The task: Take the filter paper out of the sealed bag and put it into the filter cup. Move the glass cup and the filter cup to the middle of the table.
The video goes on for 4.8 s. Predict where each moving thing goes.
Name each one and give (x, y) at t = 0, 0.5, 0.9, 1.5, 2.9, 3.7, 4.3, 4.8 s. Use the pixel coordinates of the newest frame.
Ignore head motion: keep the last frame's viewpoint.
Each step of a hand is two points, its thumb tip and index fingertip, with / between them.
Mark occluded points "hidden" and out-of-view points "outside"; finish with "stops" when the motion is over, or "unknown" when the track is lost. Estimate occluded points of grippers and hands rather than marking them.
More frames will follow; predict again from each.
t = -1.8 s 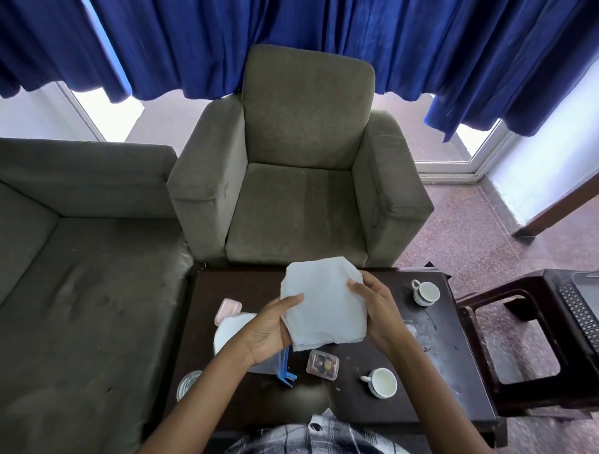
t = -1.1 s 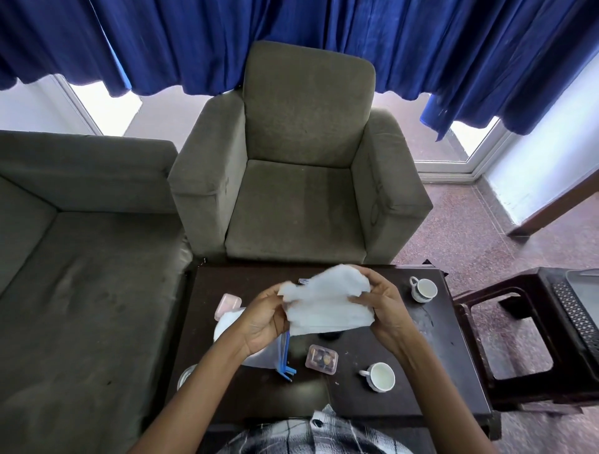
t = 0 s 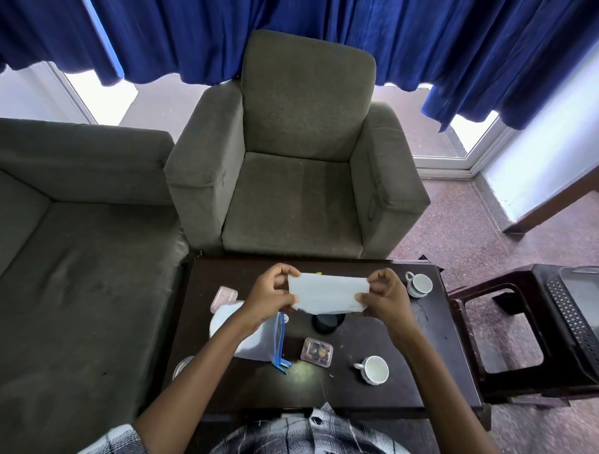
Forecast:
white filter paper: (328, 293) (351, 299) (336, 309) (334, 316) (334, 316) (334, 316) (334, 316) (333, 304)
clear glass cup: (183, 368) (183, 368) (183, 368) (183, 368) (224, 314) (287, 268) (295, 273) (290, 275)
white clip with yellow tips: (309, 276) (309, 276) (309, 276) (309, 276) (309, 276) (343, 275) (370, 288) (370, 288)
left hand: (295, 300)/(298, 276) (298, 298)/(300, 293) (283, 319)/(288, 316) (256, 351)/(262, 347) (233, 329)/(226, 296) (290, 281)/(290, 255) (295, 285)/(299, 262) (277, 267)/(280, 271)
right hand: (357, 299)/(368, 285) (380, 299)/(376, 289) (357, 303)/(350, 299) (357, 328)/(361, 327) (307, 285)/(307, 290) (349, 280)/(349, 275) (356, 299)/(351, 303) (321, 319)/(326, 310)

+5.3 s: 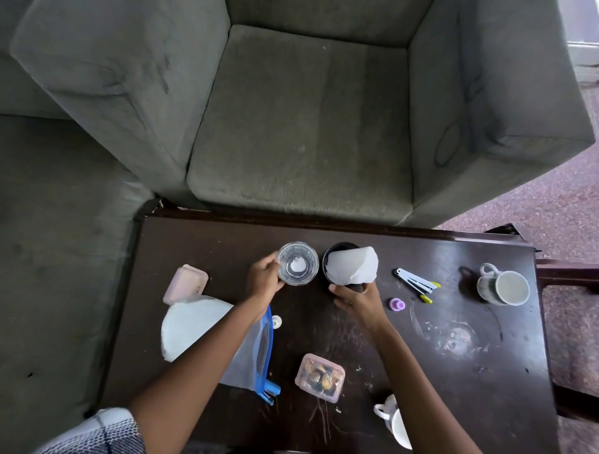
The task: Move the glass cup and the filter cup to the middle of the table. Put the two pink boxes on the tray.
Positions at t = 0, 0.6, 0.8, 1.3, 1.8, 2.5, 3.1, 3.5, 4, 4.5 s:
pink box: (185, 286) (185, 286) (185, 286) (203, 264) (274, 358) outside outside outside outside outside
pink box with colorful contents: (320, 378) (320, 378) (320, 378) (320, 378) (317, 376) outside outside outside hidden outside
left hand: (277, 262)/(277, 252) (284, 262)/(279, 249) (251, 267)/(229, 242) (207, 278)/(188, 243) (285, 366)/(266, 320) outside/(378, 409) outside outside outside outside
right hand: (327, 288)/(345, 270) (326, 290)/(343, 272) (329, 304)/(374, 269) (363, 386)/(365, 360) (326, 399)/(334, 359) outside outside outside unknown

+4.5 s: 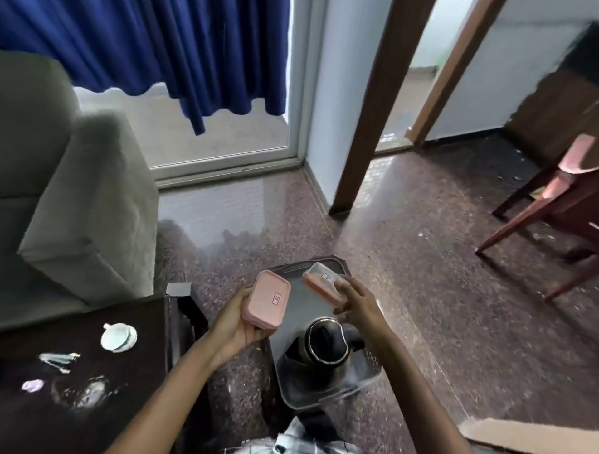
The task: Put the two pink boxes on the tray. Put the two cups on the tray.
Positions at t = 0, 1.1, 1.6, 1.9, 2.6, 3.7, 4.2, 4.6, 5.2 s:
pink box: (268, 300) (246, 302) (256, 301) (281, 303) (284, 314) stops
pink box with colorful contents: (327, 284) (280, 289) stops
left hand: (255, 289)/(274, 293) (246, 302)/(242, 295) (253, 301)/(245, 298) (275, 299)/(262, 293) (265, 323)/(265, 319) outside outside outside outside
right hand: (336, 284)/(328, 281) (283, 294)/(289, 290) (289, 281)/(288, 285) (295, 301)/(294, 299) (303, 317)/(303, 314) outside outside outside outside

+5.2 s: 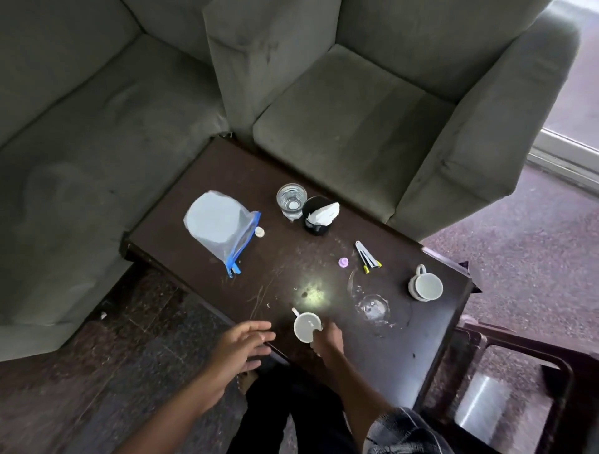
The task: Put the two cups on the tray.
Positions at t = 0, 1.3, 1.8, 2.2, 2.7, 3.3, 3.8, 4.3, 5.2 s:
white cup: (308, 328) (340, 289) (355, 328) outside outside outside outside outside outside
white cup: (426, 286) (426, 285) (439, 350) outside outside outside outside outside outside
left hand: (263, 334)/(273, 326) (334, 311)/(333, 293) (346, 352)/(347, 332) outside outside outside outside outside outside
right hand: (319, 335)/(317, 329) (415, 297)/(412, 298) (425, 371)/(431, 375) outside outside outside outside outside outside

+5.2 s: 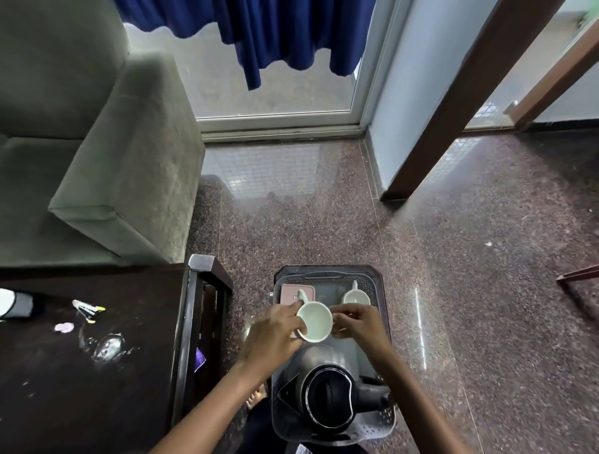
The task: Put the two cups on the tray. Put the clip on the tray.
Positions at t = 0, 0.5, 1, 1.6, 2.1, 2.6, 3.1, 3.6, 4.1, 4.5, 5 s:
white cup: (314, 322) (333, 304) stops
white clip with yellow tips: (88, 310) (88, 310) (88, 310) (88, 310) (88, 310) (88, 310) (88, 310) (88, 310) (84, 308) (91, 339) outside
left hand: (302, 345)/(301, 335) (294, 326)/(306, 306) (274, 338)/(285, 334) (274, 340)/(282, 335) (211, 367)/(220, 358) outside outside outside outside outside outside
right hand: (335, 318)/(326, 315) (347, 308)/(342, 308) (340, 305)/(338, 304) (338, 307)/(337, 297) (228, 361)/(222, 360) outside outside (36, 362)/(44, 361) (66, 325)/(81, 312) (66, 362)/(85, 352) outside

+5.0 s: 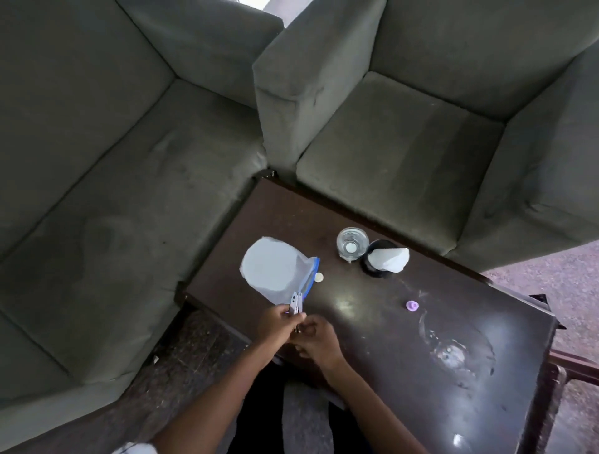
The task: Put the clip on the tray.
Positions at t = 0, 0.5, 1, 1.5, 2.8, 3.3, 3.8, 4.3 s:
white clip with yellow tips: (296, 308) (206, 303) (197, 293) (203, 301) outside outside outside outside
blue clip: (294, 317) (294, 317) (294, 317) (279, 334) outside outside outside outside
zip bag with blue seal: (279, 271) (277, 272) (254, 257) (254, 257) (254, 257) hidden hidden hidden
left hand: (308, 313)/(301, 318) (202, 302)/(204, 297) (195, 291)/(197, 287) (200, 298)/(204, 292) outside outside outside outside
right hand: (284, 340)/(297, 331) (282, 289)/(292, 289) (282, 284)/(284, 280) (281, 336)/(285, 331) outside outside unknown

